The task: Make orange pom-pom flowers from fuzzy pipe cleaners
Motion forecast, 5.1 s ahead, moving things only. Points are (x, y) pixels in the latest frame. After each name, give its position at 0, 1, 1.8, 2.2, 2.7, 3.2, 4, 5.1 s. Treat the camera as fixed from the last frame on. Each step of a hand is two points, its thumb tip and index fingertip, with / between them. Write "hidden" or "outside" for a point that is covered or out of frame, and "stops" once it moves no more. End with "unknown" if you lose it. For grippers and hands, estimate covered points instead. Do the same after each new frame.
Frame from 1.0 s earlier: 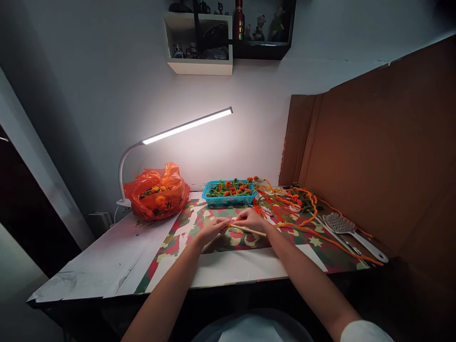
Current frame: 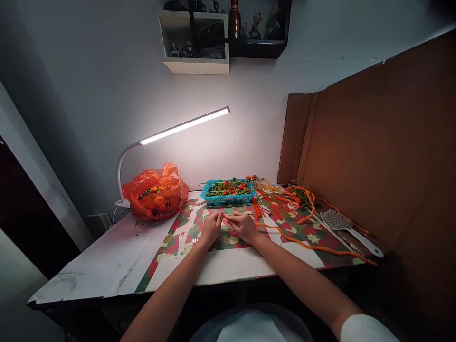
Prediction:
thin wooden stick: (224, 218) (231, 224) (225, 216) (232, 211) (233, 226) (231, 222) (236, 210) (237, 211)
orange fuzzy pipe cleaner: (295, 240) (305, 239) (301, 238) (297, 246) (290, 241) (288, 239) (286, 240) (231, 216)
left hand: (224, 212)/(221, 222) (231, 222)/(225, 230) (222, 210)/(219, 221) (222, 209)/(217, 220) (230, 221)/(223, 231) (229, 220)/(221, 230) (231, 215)/(231, 224) (230, 215)/(226, 225)
right hand: (228, 220)/(222, 218) (229, 222)/(233, 223) (228, 220)/(223, 219) (229, 219)/(225, 218) (231, 224)/(236, 224) (232, 222)/(236, 223) (233, 211)/(234, 216) (233, 218)/(229, 218)

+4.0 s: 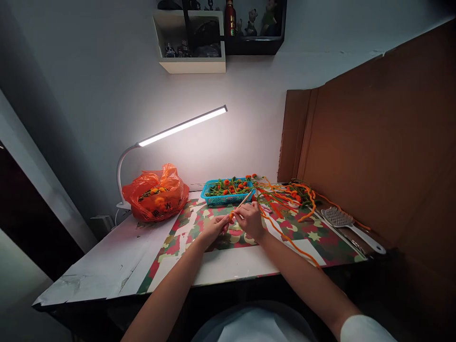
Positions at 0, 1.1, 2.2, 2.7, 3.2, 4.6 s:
thin wooden stick: (236, 210) (237, 210) (237, 234) (226, 221) (228, 215) (222, 213)
orange fuzzy pipe cleaner: (287, 238) (231, 216) (234, 230) (290, 248) (286, 243) (276, 243)
left hand: (231, 215)/(232, 224) (230, 215)/(226, 225) (233, 224)/(225, 233) (221, 216)/(221, 224) (225, 212)/(220, 221) (215, 210)/(214, 220)
right hand: (233, 211)/(235, 215) (233, 217)/(229, 218) (230, 231)/(235, 230) (226, 223)/(227, 226) (226, 221)/(225, 223) (226, 219)/(222, 220)

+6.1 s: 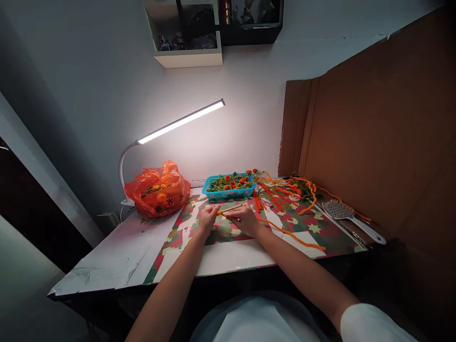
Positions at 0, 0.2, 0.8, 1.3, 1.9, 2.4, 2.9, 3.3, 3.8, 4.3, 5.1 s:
thin wooden stick: (224, 212) (227, 219) (226, 216) (227, 214) (224, 208) (229, 224) (222, 213) (222, 211) (223, 214) (226, 219) (224, 213)
orange fuzzy pipe cleaner: (271, 224) (283, 232) (270, 226) (270, 228) (262, 208) (263, 208) (258, 216) (259, 218) (262, 221) (260, 215) (258, 217)
left hand: (219, 205)/(213, 215) (226, 210)/(215, 219) (222, 210)/(219, 219) (222, 209)/(221, 216) (215, 208)/(211, 215) (223, 216)/(216, 220) (214, 209)/(211, 217) (212, 209)/(209, 216) (216, 208)/(210, 216) (219, 212)/(215, 219) (215, 210)/(215, 217)
right hand: (226, 217)/(224, 218) (227, 219)/(228, 222) (231, 219)/(234, 225) (228, 213)/(228, 217) (226, 216)/(223, 216) (229, 220)/(235, 223) (226, 219)/(225, 221) (228, 216)/(225, 218) (225, 217)/(228, 221) (232, 218)/(232, 220) (229, 212)/(230, 216)

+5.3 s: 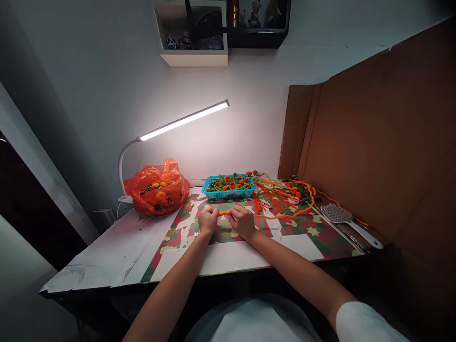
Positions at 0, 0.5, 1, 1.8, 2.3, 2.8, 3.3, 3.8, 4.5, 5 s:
orange fuzzy pipe cleaner: (256, 215) (224, 211) (225, 210) (226, 212) (226, 219) (227, 221) (224, 213) (222, 212) stops

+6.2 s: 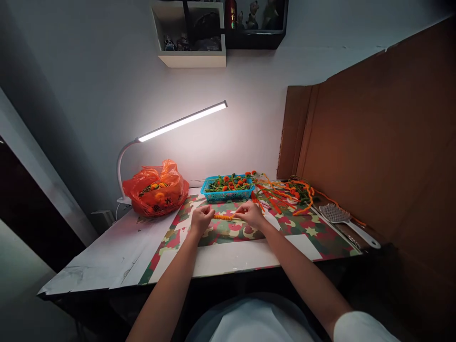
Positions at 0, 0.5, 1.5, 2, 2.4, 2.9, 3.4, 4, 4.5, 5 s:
left hand: (212, 211)/(206, 217) (210, 210)/(206, 217) (213, 210)/(209, 217) (219, 209)/(214, 218) (229, 215)/(225, 221) (230, 214)/(231, 221) (230, 213)/(230, 221) stops

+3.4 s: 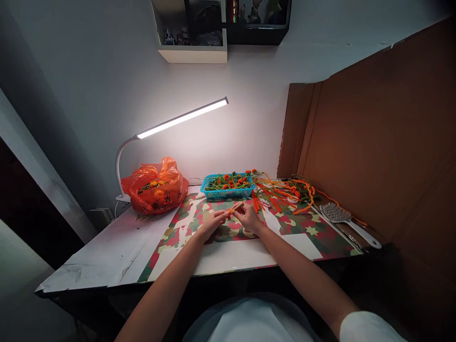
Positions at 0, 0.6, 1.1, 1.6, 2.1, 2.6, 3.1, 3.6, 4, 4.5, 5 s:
thin wooden stick: (230, 211) (229, 211) (228, 213) (228, 212) (227, 210) (230, 223) (226, 208) (227, 214) (229, 216) (222, 211) (229, 218)
orange fuzzy pipe cleaner: (230, 212) (229, 212) (228, 214) (229, 213) (229, 210) (233, 223) (227, 208) (230, 215) (231, 216) (225, 210) (232, 218)
left hand: (230, 212)/(231, 220) (227, 213)/(228, 221) (226, 211)/(229, 220) (227, 211)/(228, 220) (225, 207)/(225, 221) (231, 220)/(225, 231) (222, 205)/(220, 218) (226, 213)/(218, 224) (227, 214)/(222, 225) (222, 207)/(218, 219) (226, 215)/(219, 225)
right hand: (231, 211)/(233, 212) (231, 212)/(231, 213) (230, 213)/(231, 212) (229, 213)/(231, 212) (233, 211)/(233, 213) (235, 216)/(239, 221) (232, 213)/(228, 211) (233, 215)/(235, 217) (234, 216)/(235, 216) (232, 210)/(230, 208) (236, 215)/(237, 215)

